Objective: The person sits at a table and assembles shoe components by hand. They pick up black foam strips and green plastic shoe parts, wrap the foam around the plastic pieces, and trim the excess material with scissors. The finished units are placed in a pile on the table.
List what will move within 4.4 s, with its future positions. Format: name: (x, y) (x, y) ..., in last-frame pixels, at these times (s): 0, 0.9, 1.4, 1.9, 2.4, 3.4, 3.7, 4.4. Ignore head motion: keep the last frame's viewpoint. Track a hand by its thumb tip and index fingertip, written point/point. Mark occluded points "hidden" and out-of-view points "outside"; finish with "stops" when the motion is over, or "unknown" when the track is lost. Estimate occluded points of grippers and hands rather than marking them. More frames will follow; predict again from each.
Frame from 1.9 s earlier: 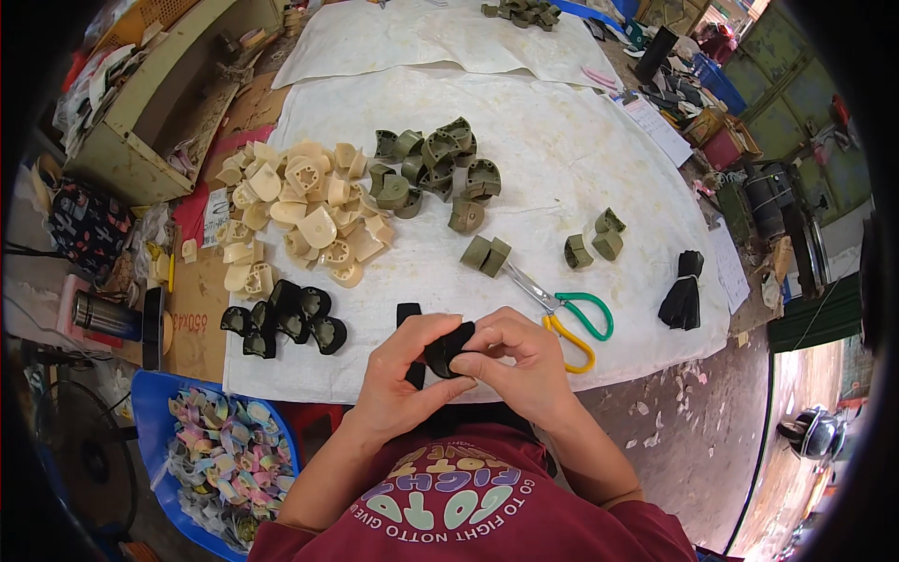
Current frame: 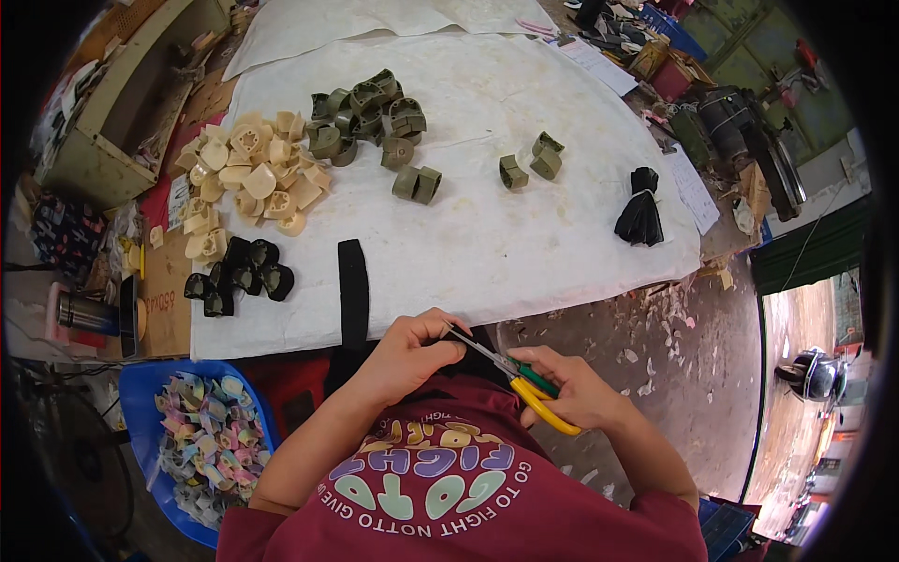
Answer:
green plastic heel wrapped in black foam: (452, 346) (408, 305) (394, 300) (390, 302) (393, 293) (405, 257) (416, 268) (382, 254)
scissors with green and yellow handles: (511, 371) (506, 231) stops
left hand: (456, 353)/(467, 353) (421, 330)/(409, 266) (402, 323)/(395, 268) (381, 323)/(383, 280) (381, 295)/(391, 260) (420, 280)/(398, 214) (427, 290)/(395, 221) (381, 260)/(365, 226)
right hand: (518, 420)/(512, 358) (458, 316)/(458, 279) (401, 321)/(408, 306) (399, 318)/(380, 276) (405, 295)/(388, 260) (415, 225)/(393, 229) (424, 223)/(399, 230) (396, 270)/(389, 219)

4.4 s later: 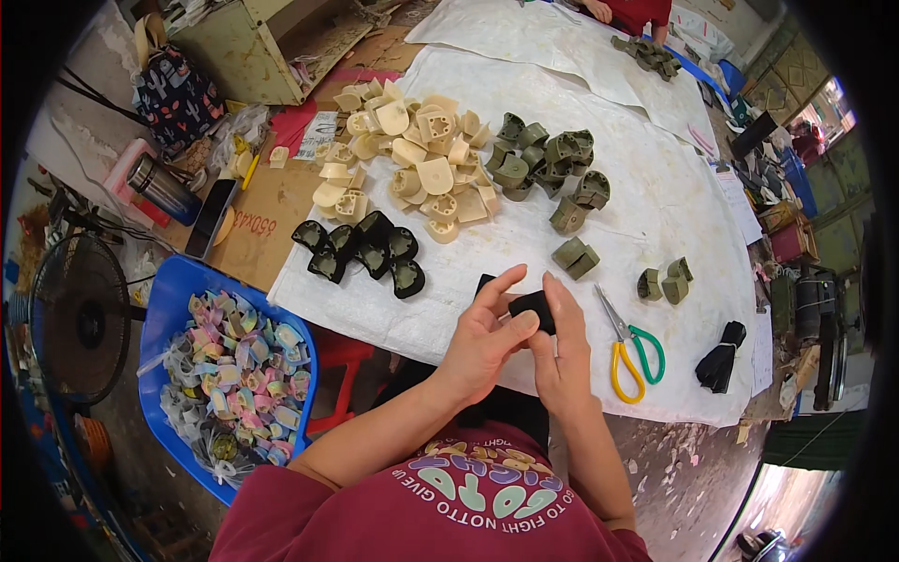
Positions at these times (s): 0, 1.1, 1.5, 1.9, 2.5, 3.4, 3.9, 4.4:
green plastic heel wrapped in black foam: (531, 312) (547, 329) (542, 337) (528, 318) (538, 305) (516, 345) (487, 318) (330, 222)
left hand: (532, 320)/(523, 275) (535, 322)/(541, 264) (527, 322)/(520, 259) (521, 301)/(529, 262) (533, 315)/(539, 278) (524, 365)/(536, 316) (489, 317)/(488, 287) (348, 220)/(318, 188)
right hand: (535, 331)/(552, 285) (515, 359)/(536, 294) (527, 336)/(538, 293) (546, 314)/(531, 291) (552, 318)/(550, 294) (527, 324)/(527, 333) (497, 330)/(509, 312) (471, 368)/(468, 333)

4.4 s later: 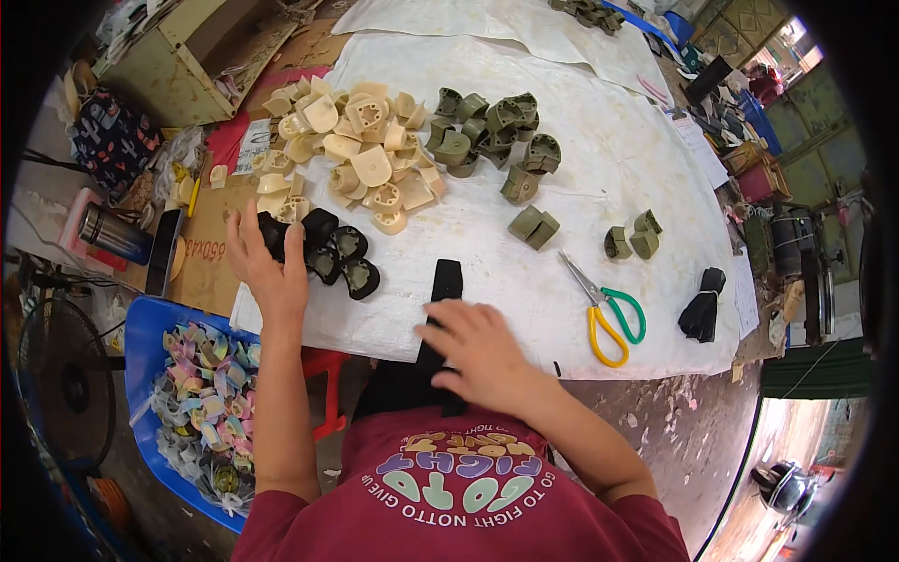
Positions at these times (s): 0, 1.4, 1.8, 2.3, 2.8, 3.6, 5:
black foam strip: (440, 316) (479, 300) (460, 295) (399, 274) (315, 255) (516, 273) (500, 319)
black foam strip: hidden (501, 300) (480, 291) (469, 291) (536, 272) stops
green plastic shoe heel: (524, 223) (524, 223) (524, 223) (524, 223) (524, 223) (519, 222) (451, 289)
green plastic shoe heel: (542, 232) (542, 232) (542, 232) (542, 232) (542, 232) (549, 223) (574, 238)
left hand: (291, 229)/(255, 203) (482, 314)/(491, 283) (463, 306)/(470, 296) (354, 262)/(360, 250) (275, 245)/(292, 228) (511, 229)/(514, 199) (421, 269)/(449, 255)
right hand: (443, 359)/(432, 324) (500, 293)/(492, 300) (475, 303)/(470, 306) (485, 302)/(485, 305) (563, 400)/(565, 395) (547, 255)/(547, 240) (514, 318)/(503, 293)

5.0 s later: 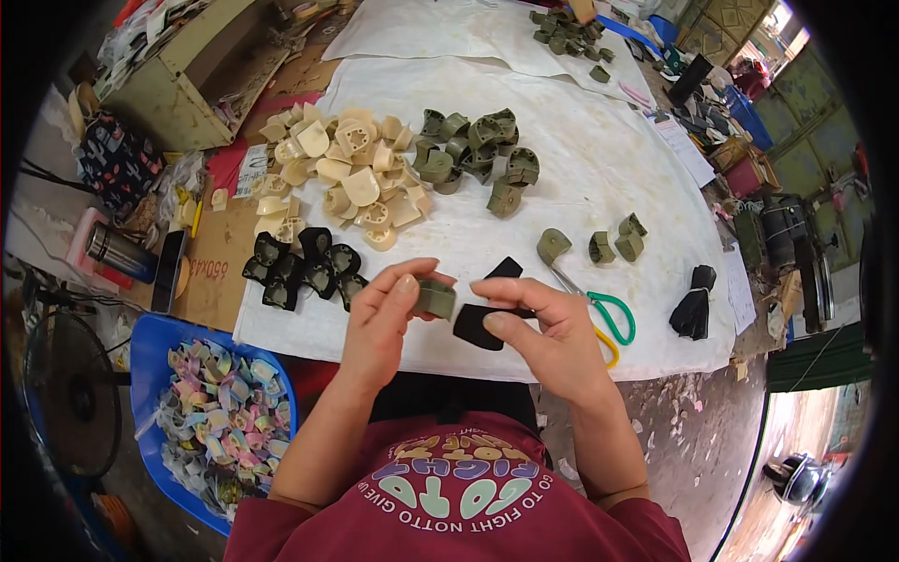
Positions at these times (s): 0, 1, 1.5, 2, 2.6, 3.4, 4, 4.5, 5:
black foam strip: (485, 325) (479, 325) (502, 308) (548, 307) (535, 302) (514, 343) (500, 329) (483, 332) (496, 347)
green plastic shoe heel: (435, 298) (449, 299) (468, 312) (493, 336) (477, 326) (488, 342) (480, 329) (482, 340) (494, 350)
left hand: (406, 280)/(434, 266) (436, 300)/(454, 273) (479, 339)/(457, 265) (493, 371)/(467, 270) (487, 360)/(473, 279) (492, 369)/(491, 323) (492, 359)/(492, 301) (486, 363)/(490, 309) (497, 359)/(505, 348)
right hand: (494, 320)/(482, 298) (489, 322)/(483, 286) (484, 367)/(463, 336) (523, 322)/(512, 306) (507, 317)/(510, 296) (512, 315)/(508, 307) (494, 348)/(500, 329) (505, 368)/(516, 358) (598, 340)/(606, 297)

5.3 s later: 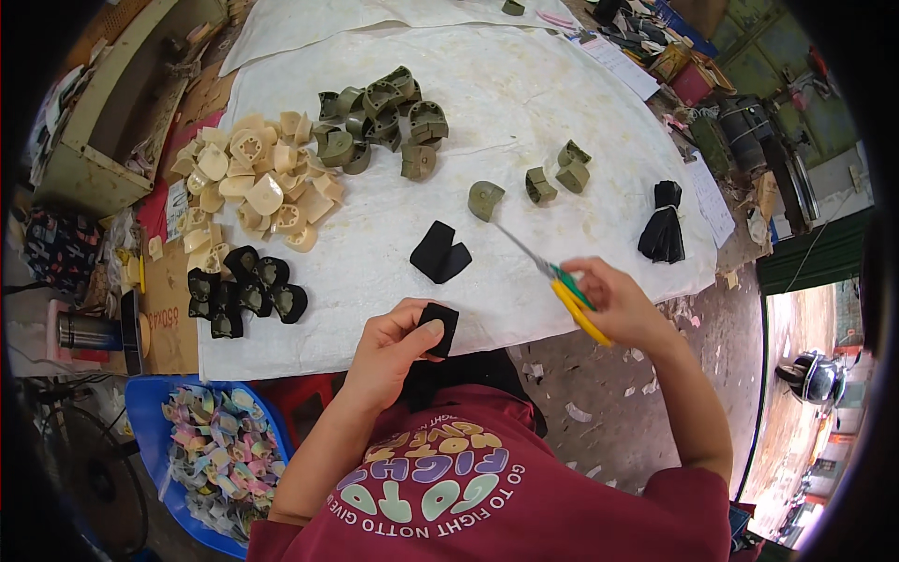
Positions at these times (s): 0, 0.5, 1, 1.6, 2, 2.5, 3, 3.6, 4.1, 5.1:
scissors with green and yellow handles: (552, 273) (529, 372) (552, 389) (557, 244) stops
black foam strip: (440, 327) (473, 345) (481, 362) (452, 342) (447, 349) (440, 338) (436, 344) (441, 298) (441, 309) (392, 317)
green plastic shoe heel: (437, 330) (468, 349) (477, 365) (448, 352) (446, 350) (440, 336) (436, 344) (436, 284) (441, 306) (401, 317)
left hand: (440, 327)/(451, 328) (471, 358)/(486, 353) (482, 376)/(491, 368) (451, 374)/(457, 314) (451, 368)/(457, 318) (432, 373)/(438, 315) (415, 363)/(425, 316) (437, 330)/(409, 265) (448, 343)/(433, 265) (413, 348)/(379, 270)
right hand: (569, 322)/(566, 275) (534, 432)/(537, 357) (555, 416)/(559, 378) (464, 375)/(471, 363) (453, 366)/(471, 357) (453, 365)/(463, 337) (441, 356)/(433, 319) (443, 298)/(434, 256) (475, 253)/(418, 269) (417, 295)/(393, 264)

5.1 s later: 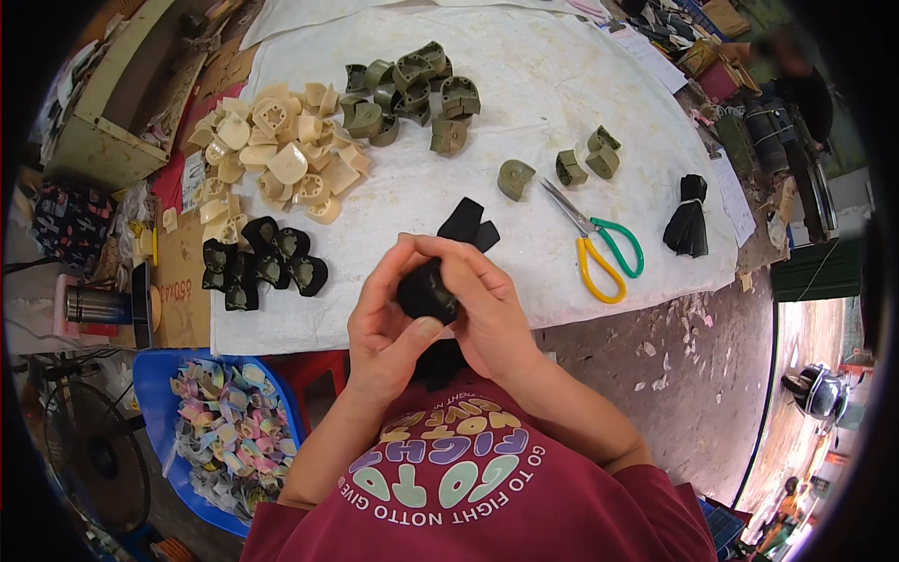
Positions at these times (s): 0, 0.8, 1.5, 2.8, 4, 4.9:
black foam strip: (420, 292) (440, 279) (448, 305) (432, 264) (269, 284) (269, 284)
black foam strip: (466, 226) (466, 226) (466, 226) (466, 226) (464, 236) (480, 243)
green plastic shoe heel: (430, 292) (451, 266) (439, 288) (431, 267) (267, 278) (267, 278)
left hand: (440, 325)/(408, 243) (462, 310)/(420, 235) (419, 290)/(409, 219) (414, 236)/(435, 244) (439, 232)/(429, 210) (453, 233)/(446, 217)
right hand: (449, 270)/(422, 238) (467, 248)/(450, 228) (429, 323)/(415, 252) (432, 247)/(421, 246) (482, 210)/(468, 191) (485, 212)/(480, 194)

